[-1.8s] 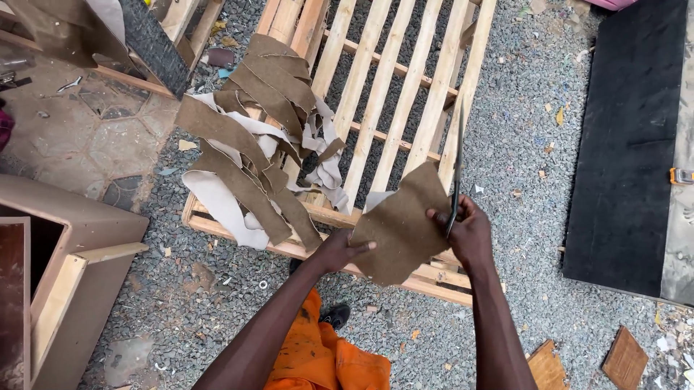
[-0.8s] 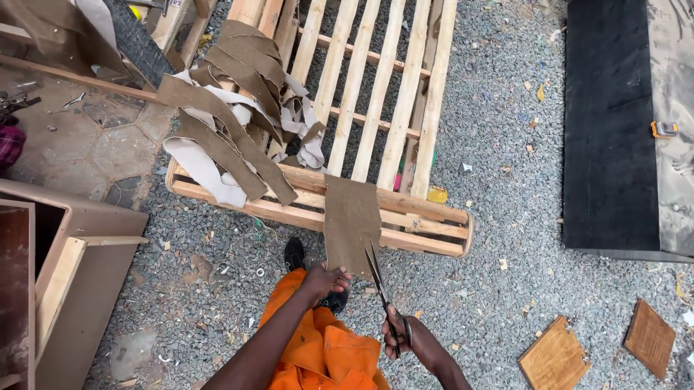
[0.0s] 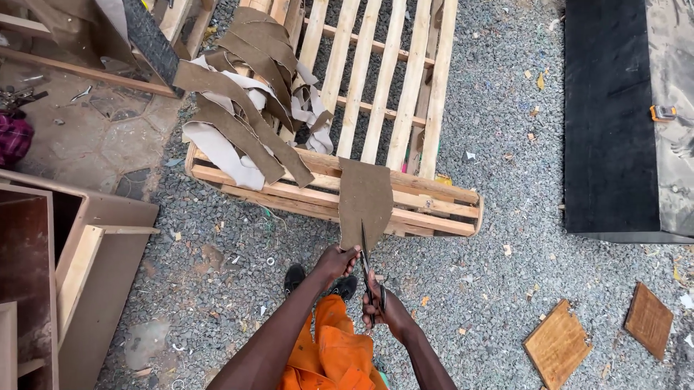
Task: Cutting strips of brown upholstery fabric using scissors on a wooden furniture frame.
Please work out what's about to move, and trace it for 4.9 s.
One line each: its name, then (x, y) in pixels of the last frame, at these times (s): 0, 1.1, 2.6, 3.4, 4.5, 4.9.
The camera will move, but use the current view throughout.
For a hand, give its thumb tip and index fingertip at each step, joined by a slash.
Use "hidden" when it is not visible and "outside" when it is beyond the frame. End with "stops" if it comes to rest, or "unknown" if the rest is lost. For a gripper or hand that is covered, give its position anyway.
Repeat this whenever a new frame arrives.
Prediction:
black-handled scissors: (367, 268) (356, 266) (367, 258) (358, 242) (350, 228) (351, 224)
left hand: (359, 247)/(357, 259) (346, 266)/(344, 278) (353, 260)/(339, 230) (354, 242)/(351, 238) (350, 251)/(337, 259) (345, 258)/(340, 257)
right hand: (371, 272)/(366, 303) (359, 263)/(359, 296) (368, 257)/(372, 285) (363, 241)/(353, 272) (349, 226)/(352, 253) (350, 224)/(353, 250)

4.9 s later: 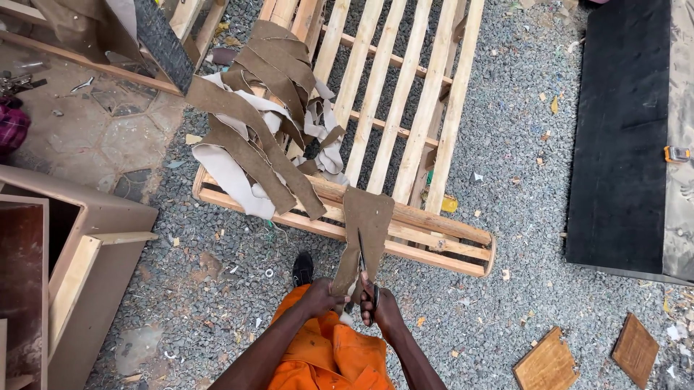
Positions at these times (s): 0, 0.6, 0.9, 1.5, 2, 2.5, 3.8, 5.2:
black-handled scissors: (363, 273) (359, 276) (359, 271) (364, 260) (361, 252) (360, 245) (353, 257) (380, 222)
piece of brown upholstery fabric: (365, 235) (363, 224) (363, 235) (363, 234) (357, 235) (351, 245) (351, 240) (353, 259)
left hand: (351, 299)/(346, 297) (354, 256)/(349, 249) (353, 263)/(354, 265) (349, 278)/(343, 284) (347, 289)/(336, 297) (335, 291)/(334, 276) (343, 282)/(341, 285) (343, 304)/(330, 305)
right hand: (362, 273)/(364, 302) (361, 279)/(355, 307) (363, 271)/(357, 303) (369, 259)/(354, 292) (363, 251)/(359, 279) (359, 250)/(359, 277) (361, 253)/(343, 285) (392, 224)/(365, 251)

